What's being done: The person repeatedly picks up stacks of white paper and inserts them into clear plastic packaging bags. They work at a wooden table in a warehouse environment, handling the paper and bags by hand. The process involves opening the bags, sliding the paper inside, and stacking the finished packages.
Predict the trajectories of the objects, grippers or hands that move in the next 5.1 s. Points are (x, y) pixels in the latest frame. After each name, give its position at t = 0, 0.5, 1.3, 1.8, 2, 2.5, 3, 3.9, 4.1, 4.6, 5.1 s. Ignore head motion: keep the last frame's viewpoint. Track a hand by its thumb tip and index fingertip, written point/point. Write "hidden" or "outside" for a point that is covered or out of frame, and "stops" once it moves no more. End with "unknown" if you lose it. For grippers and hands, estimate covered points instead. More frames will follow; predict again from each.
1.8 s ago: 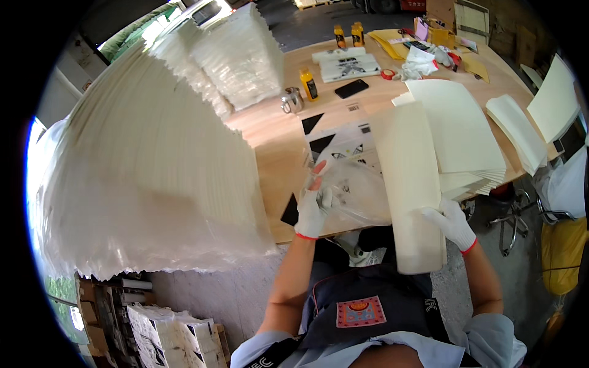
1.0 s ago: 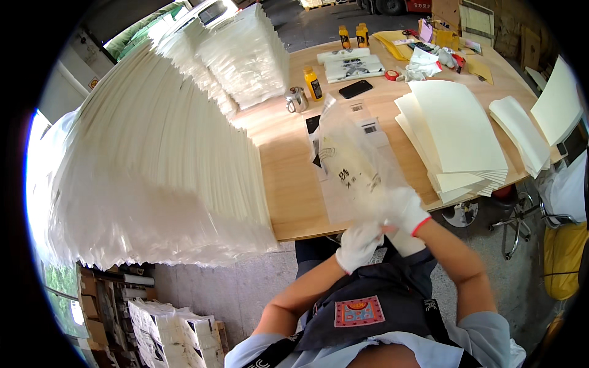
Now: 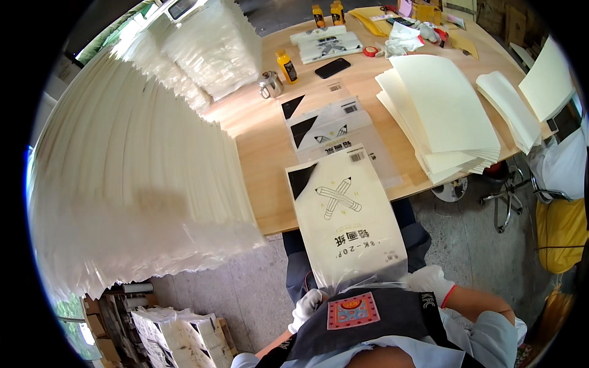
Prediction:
white paper stack: (346, 219) (334, 185) (323, 186) (56, 121) hidden hidden hidden hidden hidden hidden hidden
clear printed plastic bag: (346, 219) (335, 194) (326, 198) (64, 148) hidden hidden hidden hidden hidden hidden hidden
clear printed plastic bag: (342, 136) (342, 136) (342, 136) (342, 136) (342, 136) (342, 136) (348, 155) (357, 149) (369, 159) (470, 203) (416, 173)
left hand: (332, 302)/(325, 303) (295, 249)/(292, 251) (301, 220)/(303, 219) unknown
right hand: (408, 281)/(412, 282) (394, 232)/(394, 235) (379, 222)/(371, 226) (203, 73)/(196, 62) (65, 62)/(77, 75) (249, 207)/(256, 215) (369, 221)/(365, 228) (357, 166)/(355, 171) (380, 186)/(386, 193) (362, 192)/(362, 188) (433, 159)/(431, 148)

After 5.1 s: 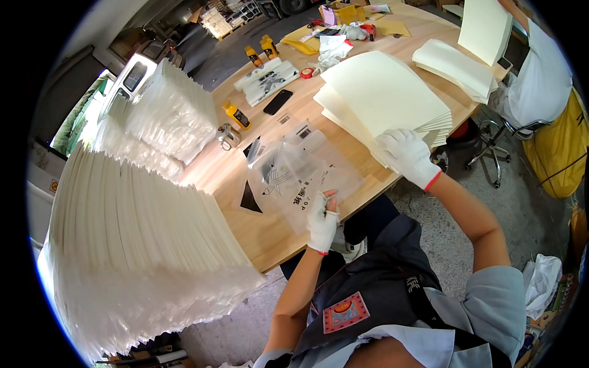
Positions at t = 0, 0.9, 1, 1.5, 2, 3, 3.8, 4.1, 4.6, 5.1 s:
white paper stack: (384, 92) (369, 160) (363, 165) (359, 161) (334, 204) (322, 233) (312, 200) (292, 199) hidden hidden
clear printed plastic bag: (293, 184) (248, 219) (246, 223) (252, 229) (211, 218) (284, 220) (291, 219) (244, 240) (40, 204) hidden
left hand: (335, 200)/(335, 193) (342, 183)/(346, 183) (348, 193)/(337, 179) (280, 185)/(279, 165) (345, 240)/(346, 231) (312, 281)/(311, 284) (308, 270)/(310, 270) (303, 239)/(299, 236) unknown
right hand: (387, 151)/(381, 143) (424, 164)/(421, 153) (407, 171)/(392, 165) (394, 189)/(394, 181) (356, 200)/(348, 203) (390, 243)/(395, 241) (385, 212)/(383, 213) (349, 225)/(340, 224) (67, 152)/(83, 165) (174, 187)/(194, 207)

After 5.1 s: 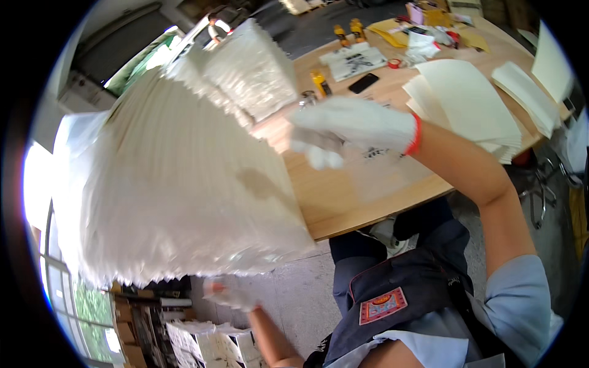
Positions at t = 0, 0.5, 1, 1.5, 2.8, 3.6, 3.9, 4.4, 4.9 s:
white paper stack: (467, 99) (467, 99) (467, 99) (467, 99) (478, 102) (457, 153) (442, 147) (416, 180) (400, 187)
clear printed plastic bag: (382, 166) (390, 147) (401, 140) (410, 147) (381, 162) (386, 154) (380, 160) (356, 140) (377, 150)
left hand: (220, 279)/(209, 277) (390, 183)/(386, 174) (388, 170)/(387, 173) (379, 139)/(377, 133) (421, 188)/(422, 178) (432, 201)/(428, 186) (371, 161)/(370, 137) (409, 227)/(408, 208) (409, 199)/(415, 190)
right hand: (294, 111)/(301, 141) (420, 223)/(416, 233) (409, 190)/(404, 198) (426, 188)/(434, 196) (464, 147)/(462, 137) (461, 184)/(454, 175) (461, 193)/(462, 184) (433, 188)/(427, 187) (414, 216)/(412, 196)

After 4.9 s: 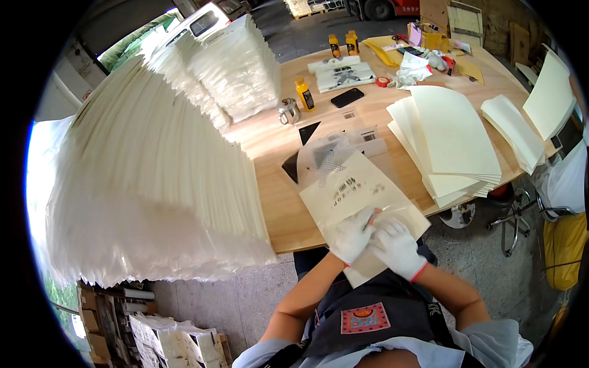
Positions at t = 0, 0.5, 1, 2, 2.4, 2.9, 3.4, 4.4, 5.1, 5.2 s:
white paper stack: (364, 216) (356, 234) (358, 219) (245, 155) hidden hidden hidden hidden hidden hidden
clear printed plastic bag: (341, 184) (352, 206) (358, 222) (259, 177) (50, 114) hidden hidden hidden hidden hidden
clear printed plastic bag: (359, 165) (359, 165) (359, 165) (359, 165) (359, 165) (359, 165) (355, 172) (364, 180) (348, 171) (349, 170)
left hand: (373, 226)/(379, 218) (325, 267)/(320, 269) (328, 280)/(322, 283) (226, 262)/(200, 242) unknown
right hand: (376, 243)/(376, 223) (404, 254)/(409, 253) (403, 274)/(408, 275) (343, 213)/(330, 205) (86, 66)/(106, 80) (315, 148)/(308, 168) (395, 238)/(388, 246) (382, 210)/(379, 201) (431, 178)/(430, 170) (436, 174)/(435, 167)

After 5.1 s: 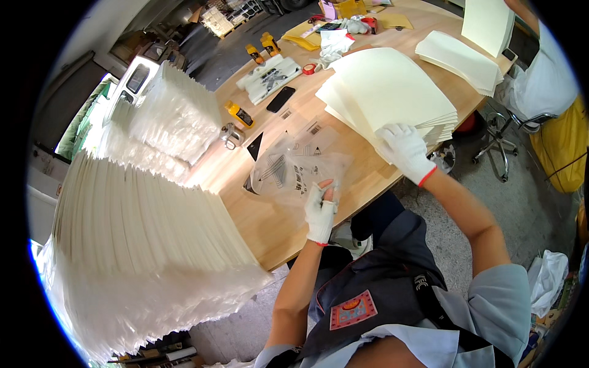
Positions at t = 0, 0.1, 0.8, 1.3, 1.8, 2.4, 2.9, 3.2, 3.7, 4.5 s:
white paper stack: (391, 90) (395, 89) (374, 168) (356, 165) (340, 217) (308, 218) (320, 231) (321, 227) (291, 210) (304, 204)
clear printed plastic bag: (294, 173) (295, 172) (296, 169) (273, 209) (255, 208) (277, 208) (302, 215) (316, 232) (285, 225) (302, 217)
left hand: (331, 191)/(331, 183) (339, 185)/(339, 177) (333, 186)/(336, 178) (292, 196)/(294, 170) (343, 257)/(343, 243) (348, 225)/(351, 218) (314, 279)/(312, 284) (327, 295)/(322, 301) (301, 294)/(301, 296) (299, 274)/(303, 272)
right hand: (383, 145)/(378, 138) (387, 138)/(383, 132) (421, 171)/(414, 158) (394, 191)/(394, 179) (357, 200)/(357, 201) (361, 220)/(355, 205) (392, 242)/(397, 241) (397, 255)/(408, 257) (342, 219)/(337, 219) (389, 249)/(388, 249)

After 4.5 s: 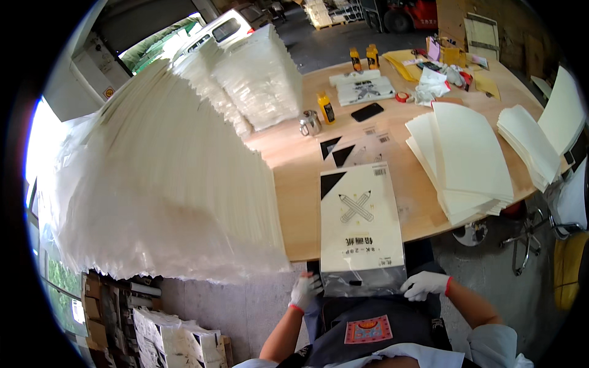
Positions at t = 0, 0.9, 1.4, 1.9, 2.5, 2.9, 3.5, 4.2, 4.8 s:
white paper stack: (360, 216) (76, 75) hidden hidden hidden hidden hidden hidden hidden
clear printed plastic bag: (361, 227) (81, 91) hidden hidden hidden hidden hidden hidden hidden
white paper stack: (472, 149) (472, 149) (472, 149) (472, 149) (472, 149) (472, 149) (472, 149) (467, 150) (429, 214)
clear printed plastic bag: (366, 152) (366, 152) (366, 152) (370, 192) (369, 186) (370, 193) (377, 203) (358, 192) (353, 199)
right hand: (407, 288)/(405, 288) (136, 41)/(140, 60) (220, 361)/(218, 353) outside (386, 214)/(386, 223) (419, 220)/(416, 231) (382, 228)/(381, 219) (455, 184)/(458, 179) (452, 234)/(445, 219)

